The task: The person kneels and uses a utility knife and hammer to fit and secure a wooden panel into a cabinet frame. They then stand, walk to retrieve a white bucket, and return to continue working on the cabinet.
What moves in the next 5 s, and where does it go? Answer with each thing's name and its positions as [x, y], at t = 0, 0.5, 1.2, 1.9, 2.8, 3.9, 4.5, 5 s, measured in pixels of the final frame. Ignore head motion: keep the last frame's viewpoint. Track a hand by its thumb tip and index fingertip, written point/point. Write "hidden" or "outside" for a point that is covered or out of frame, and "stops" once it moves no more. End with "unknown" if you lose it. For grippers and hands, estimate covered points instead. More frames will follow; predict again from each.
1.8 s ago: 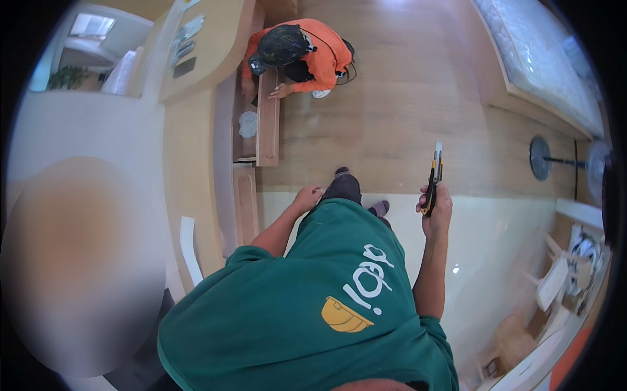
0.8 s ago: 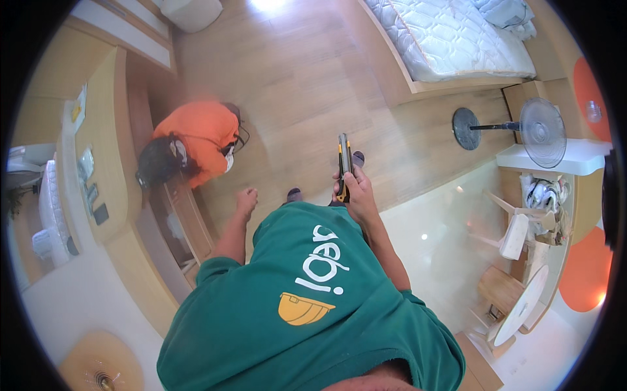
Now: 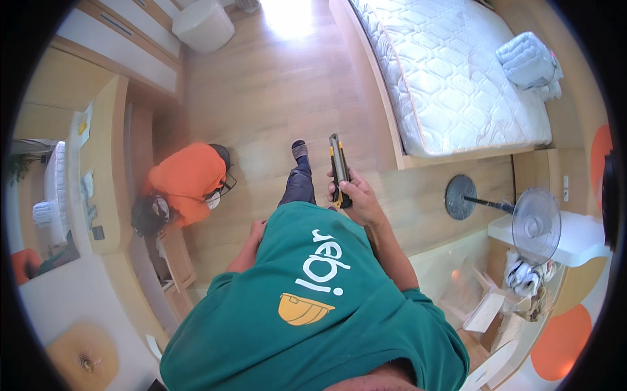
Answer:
black and yellow utility knife: [340, 171] [347, 104] [330, 32] [255, 10] outside outside outside outside
left hand: [271, 221]/[270, 222] [253, 143]/[254, 147] [278, 79]/[277, 86] [256, 4]/[261, 8] outside outside outside outside
right hand: [343, 184]/[334, 173] [345, 109]/[346, 106] [327, 35]/[326, 36] outside outside outside outside outside

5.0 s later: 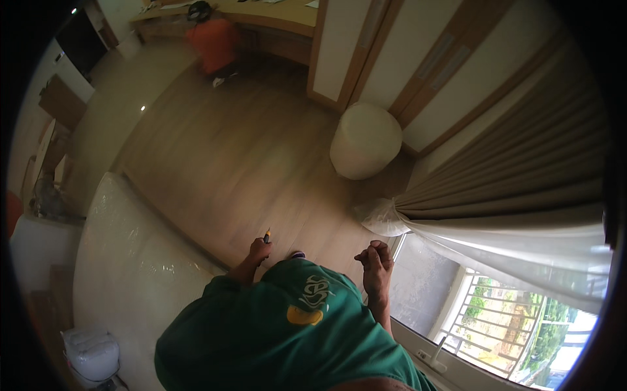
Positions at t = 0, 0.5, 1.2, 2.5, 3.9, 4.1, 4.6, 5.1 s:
black and yellow utility knife: [266, 239] [247, 213] [180, 157] [109, 100] [96, 80] [96, 83] [116, 60] [112, 51]
left hand: [271, 243]/[268, 247] [251, 237]/[247, 243] [202, 192]/[205, 200] [123, 129]/[122, 133] [104, 101]/[103, 106] [102, 102]/[100, 108] [99, 86]/[96, 91] [102, 82]/[101, 86]
right hand: [372, 249]/[372, 244] [336, 146]/[333, 144] [229, 93]/[229, 95] [142, 75]/[143, 78] [127, 62]/[127, 64] [123, 59]/[124, 61] [124, 53]/[125, 55] [123, 50]/[123, 51]

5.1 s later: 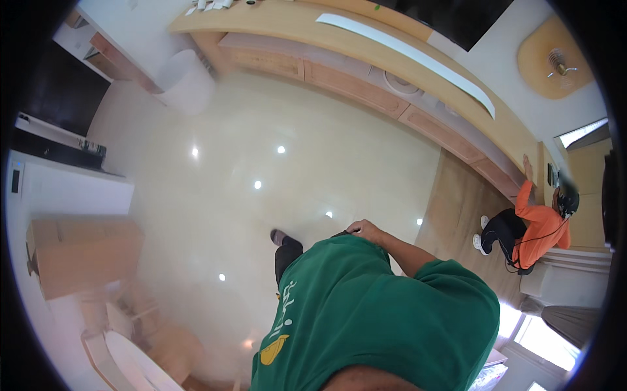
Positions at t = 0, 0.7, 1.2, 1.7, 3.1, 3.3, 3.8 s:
black and yellow utility knife: [304, 246] [191, 169] [259, 58] [347, 11] [366, 12] hidden hidden
black smartphone: hidden hidden hidden hidden [253, 202] [268, 226] [312, 289]
left hand: [280, 294]/[277, 299] [203, 178]/[202, 184] [257, 84]/[255, 79] [337, 37]/[338, 32] [451, 203]/[457, 203] [362, 201]/[364, 206] [407, 271]/[405, 273]
right hand: [351, 236]/[347, 235] [282, 168]/[280, 166] [284, 154]/[285, 154] [280, 144]/[286, 151] [258, 198]/[267, 201] [265, 198]/[270, 202] [299, 289]/[297, 292]

